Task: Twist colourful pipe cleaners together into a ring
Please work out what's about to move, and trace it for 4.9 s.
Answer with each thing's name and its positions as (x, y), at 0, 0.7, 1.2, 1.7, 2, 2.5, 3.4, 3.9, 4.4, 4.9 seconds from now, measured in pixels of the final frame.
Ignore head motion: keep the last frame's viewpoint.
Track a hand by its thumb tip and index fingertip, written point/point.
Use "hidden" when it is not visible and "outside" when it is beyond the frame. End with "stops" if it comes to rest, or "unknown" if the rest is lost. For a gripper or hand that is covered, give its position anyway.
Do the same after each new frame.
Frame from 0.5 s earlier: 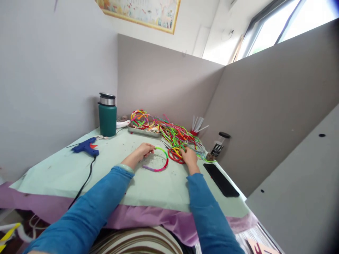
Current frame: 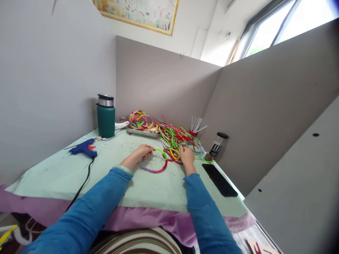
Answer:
orange pipe cleaner: hidden hidden hidden hidden hidden hidden (161, 140) (167, 142) (173, 146) (156, 128)
left hand: (155, 149)/(154, 151) (154, 145)/(154, 151) (157, 150)/(154, 153) (157, 150)/(153, 153) (157, 149)/(153, 153) (157, 150)/(154, 153) (157, 147)/(157, 151) (163, 152)/(157, 158) (159, 149)/(159, 152) (149, 136)/(152, 138)
right hand: (182, 147)/(181, 151) (185, 145)/(182, 146) (194, 147)/(192, 145) (192, 143)/(191, 140) (182, 139)/(182, 141) (179, 139)/(181, 143) (148, 154)/(148, 154) (161, 147)/(163, 151) (186, 145)/(187, 147) (186, 140)/(183, 143)

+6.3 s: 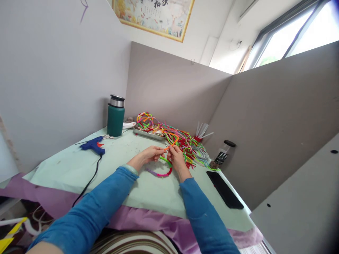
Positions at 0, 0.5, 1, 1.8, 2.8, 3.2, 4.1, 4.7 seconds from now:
orange pipe cleaner: (175, 142) (183, 133) (182, 128) (179, 140) (181, 143) (183, 147) stops

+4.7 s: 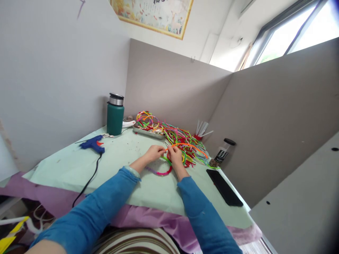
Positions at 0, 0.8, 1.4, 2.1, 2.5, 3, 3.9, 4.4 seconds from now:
orange pipe cleaner: (185, 145) (186, 147) (183, 146) (172, 148) (167, 149) (164, 150) (162, 148) (160, 148)
left hand: (166, 151)/(164, 156) (165, 150)/(165, 153) (166, 151)/(165, 152) (167, 153)/(165, 155) (166, 152)/(165, 154) (163, 151)/(162, 153) (161, 150)/(162, 149) (161, 148)/(161, 152)

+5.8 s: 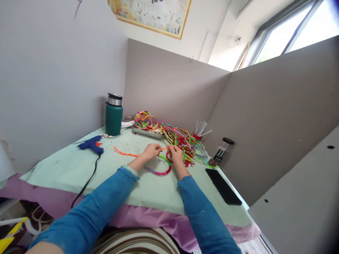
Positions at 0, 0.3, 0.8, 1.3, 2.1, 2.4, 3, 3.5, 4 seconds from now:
orange pipe cleaner: (141, 155) (139, 155) (137, 156) (132, 156) (130, 157) (130, 157) (131, 156) (135, 156) (167, 132)
right hand: (170, 145)/(169, 150) (171, 145)/(168, 147) (171, 145)/(167, 146) (165, 150)/(163, 151) (169, 154)/(168, 154) (176, 157)/(173, 156) (164, 153)/(162, 153) (166, 154)/(164, 155) (171, 151)/(170, 151)

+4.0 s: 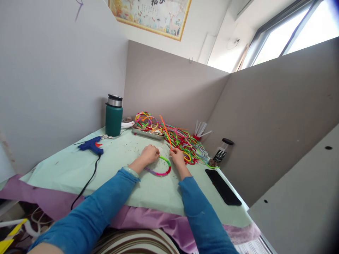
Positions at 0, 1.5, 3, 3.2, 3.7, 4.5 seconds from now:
orange pipe cleaner: (167, 133) (160, 137) (152, 143) stops
left hand: (159, 154)/(159, 155) (162, 156)/(162, 157) (165, 154)/(165, 152) (165, 153)/(166, 152) (159, 149)/(158, 151) (160, 150)/(160, 152)
right hand: (171, 151)/(170, 152) (163, 153)/(164, 154) (169, 146)/(164, 153) (169, 146)/(163, 153) (166, 149)/(164, 149) (162, 155)/(160, 157)

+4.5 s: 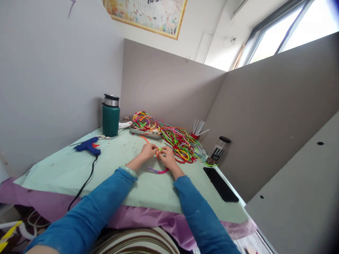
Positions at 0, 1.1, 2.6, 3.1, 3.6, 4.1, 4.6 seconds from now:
orange pipe cleaner: (148, 142) (149, 142) (147, 144) (142, 145) (135, 151) (137, 149) (135, 148)
left hand: (157, 149)/(158, 151) (160, 153)/(159, 156) (156, 155)/(157, 150) (155, 152)/(155, 149) (152, 152)/(150, 145) (153, 153)/(155, 151) (158, 152)/(158, 153)
right hand: (160, 154)/(158, 156) (161, 151)/(160, 151) (162, 152)/(160, 153) (165, 151)/(164, 152) (170, 150)/(168, 151) (166, 151)/(164, 152) (163, 152)/(161, 153)

